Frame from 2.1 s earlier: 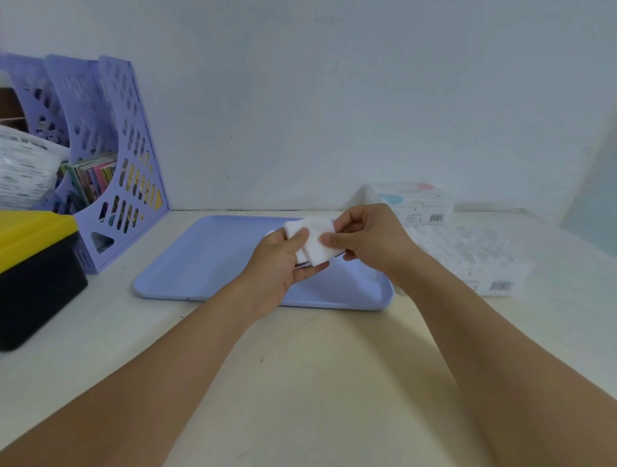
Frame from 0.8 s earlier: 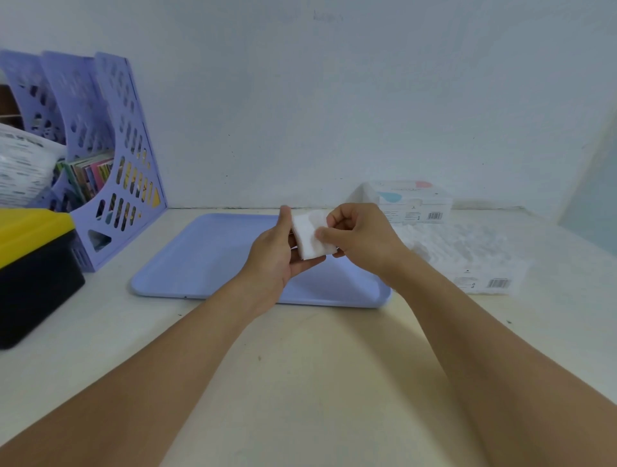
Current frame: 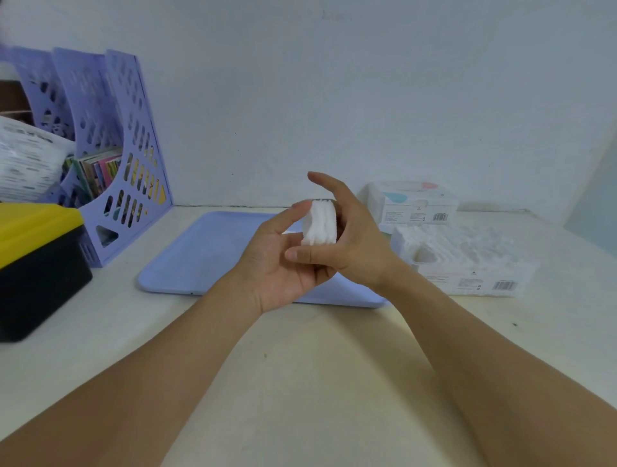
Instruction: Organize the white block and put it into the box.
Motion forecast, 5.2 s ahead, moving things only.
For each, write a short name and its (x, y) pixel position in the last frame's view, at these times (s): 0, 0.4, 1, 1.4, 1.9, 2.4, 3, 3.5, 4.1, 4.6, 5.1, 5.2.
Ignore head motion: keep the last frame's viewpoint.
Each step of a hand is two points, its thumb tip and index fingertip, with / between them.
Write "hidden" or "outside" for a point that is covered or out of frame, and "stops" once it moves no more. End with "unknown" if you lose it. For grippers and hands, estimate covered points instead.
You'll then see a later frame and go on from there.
stack of white cotton pads: (320, 222) (236, 213) (237, 219) (283, 228) (327, 249) (322, 245) (322, 250) (328, 249) (330, 246) (329, 235) (330, 242) (327, 241)
single white cotton pad: hidden (274, 237) (279, 252) (324, 239) (340, 228) (341, 219) (336, 236) (337, 236) (336, 234) (353, 198) (333, 233) (331, 232)
left hand: (317, 207)/(344, 221) (255, 208)/(241, 205) (236, 217)/(229, 214) (287, 227)/(267, 215) (325, 236)/(335, 236) (319, 236)/(325, 230) (323, 237)/(332, 234) (321, 231)/(332, 235) (332, 251)/(337, 239) (326, 253)/(328, 238) (316, 239)/(334, 232) (323, 241)/(334, 234)
right hand: (292, 252)/(310, 177) (298, 245)/(301, 224) (266, 247)/(279, 246) (315, 230)/(327, 219) (331, 217)/(336, 208) (331, 205)/(338, 194) (325, 224)/(335, 212) (327, 224)/(337, 213) (331, 224)/(337, 220) (350, 186)/(357, 175) (327, 226)/(331, 212) (327, 228)/(325, 213)

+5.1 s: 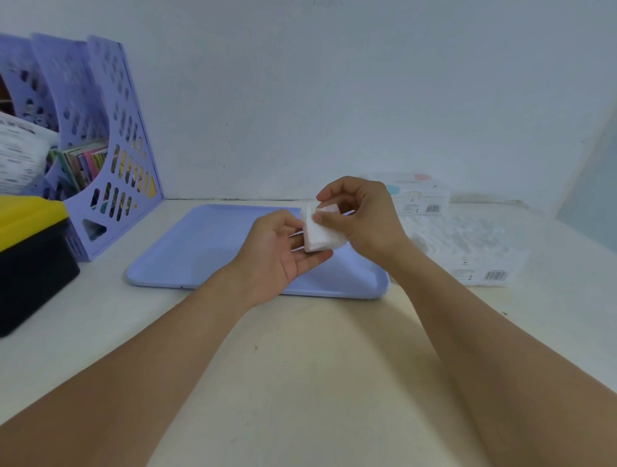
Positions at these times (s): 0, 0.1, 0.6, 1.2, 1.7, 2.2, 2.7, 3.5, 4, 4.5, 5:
stack of white cotton pads: (321, 234) (318, 233) (309, 220) (299, 212) (303, 222) (309, 224) (311, 227) (429, 208) (419, 234) (430, 242) hidden
left hand: (307, 231)/(325, 224) (315, 233)/(326, 226) (312, 238)/(311, 215) (309, 234)/(303, 209) (300, 236)/(303, 213) (309, 225)/(320, 218) (299, 228)/(303, 205) (431, 262)/(403, 233) (426, 270)/(391, 229) (424, 263)/(412, 245) (424, 262)/(411, 256)
right hand: (319, 217)/(322, 204) (318, 220)/(317, 204) (311, 227)/(325, 199) (302, 237)/(317, 198) (315, 222)/(320, 210) (298, 201)/(306, 183) (302, 218)/(303, 212) (419, 191)/(407, 207) (405, 225)/(411, 237) (421, 248)/(430, 242) (409, 246)/(436, 246)

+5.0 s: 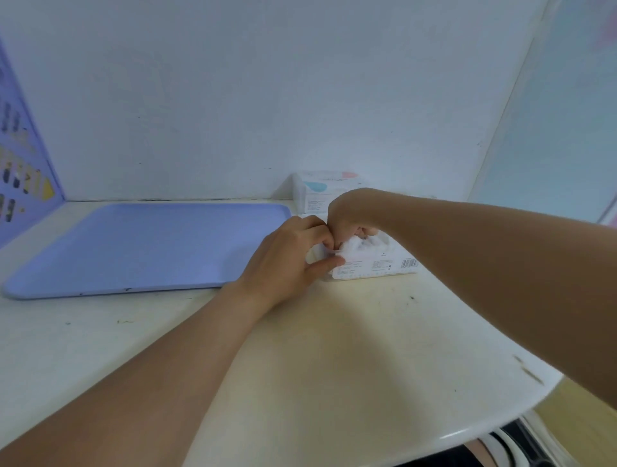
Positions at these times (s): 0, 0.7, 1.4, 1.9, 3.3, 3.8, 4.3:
left hand: (341, 256)/(330, 251) (340, 257)/(328, 247) (338, 257)/(321, 251) (344, 260)/(330, 210) (348, 231)/(330, 201) (360, 222)/(350, 197) (306, 217)/(300, 209)
right hand: (331, 241)/(354, 240) (324, 209)/(316, 213) (315, 192)/(307, 226) (313, 248)/(317, 216) (350, 221)/(360, 206) (370, 191)/(359, 190) (395, 221)/(387, 222)

